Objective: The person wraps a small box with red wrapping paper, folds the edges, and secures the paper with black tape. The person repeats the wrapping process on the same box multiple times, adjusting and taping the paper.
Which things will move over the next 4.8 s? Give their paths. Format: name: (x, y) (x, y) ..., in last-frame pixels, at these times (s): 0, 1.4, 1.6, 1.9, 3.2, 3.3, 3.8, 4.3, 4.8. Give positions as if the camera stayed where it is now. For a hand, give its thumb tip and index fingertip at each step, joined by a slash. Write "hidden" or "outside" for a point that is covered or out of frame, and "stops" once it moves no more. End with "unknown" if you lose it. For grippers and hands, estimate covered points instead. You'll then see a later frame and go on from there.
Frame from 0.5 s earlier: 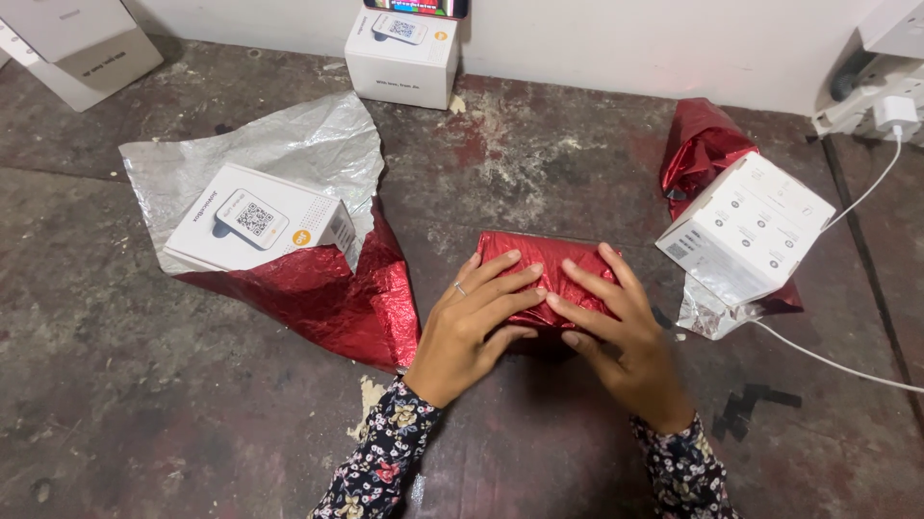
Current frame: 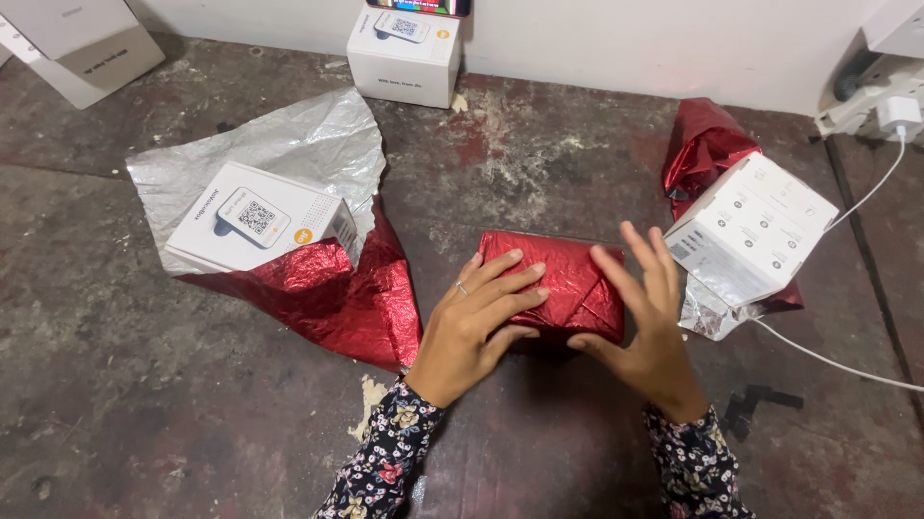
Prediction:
left hand: (532, 332)/(542, 293) (536, 323)/(547, 286) (536, 312)/(545, 284) (536, 302)/(544, 279) (532, 325)/(549, 295) (535, 325)/(551, 298) (535, 328)/(554, 301) (544, 319)/(547, 291) (540, 339)/(540, 304)
right hand: (565, 341)/(596, 254) (604, 342)/(606, 318) (605, 342)/(606, 318) (598, 336)/(600, 317) (591, 338)/(600, 316) (591, 338)/(600, 316) (585, 328)/(598, 306) (558, 319)/(561, 304) (560, 319)/(557, 309)

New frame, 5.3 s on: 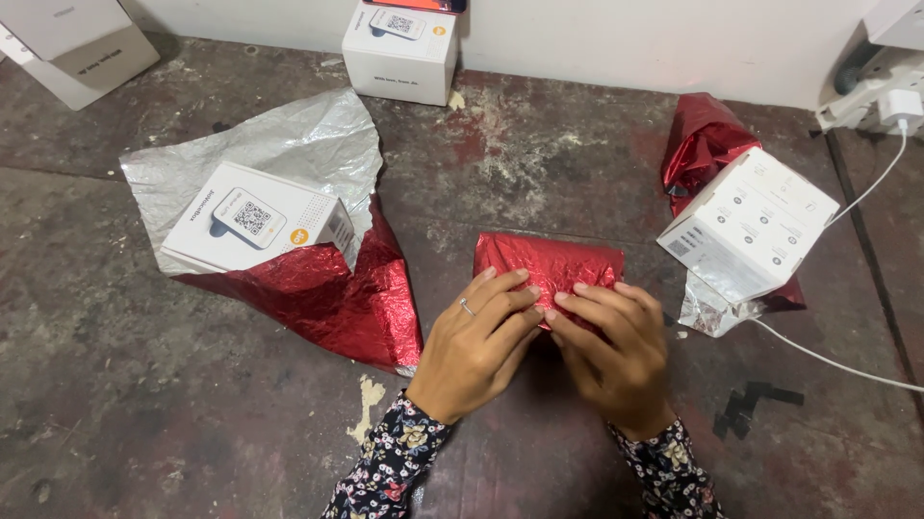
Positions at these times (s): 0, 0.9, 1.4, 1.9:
right hand: (555, 327)/(552, 312) (585, 356)/(583, 332) (689, 333)/(696, 314) (652, 324)/(660, 308)

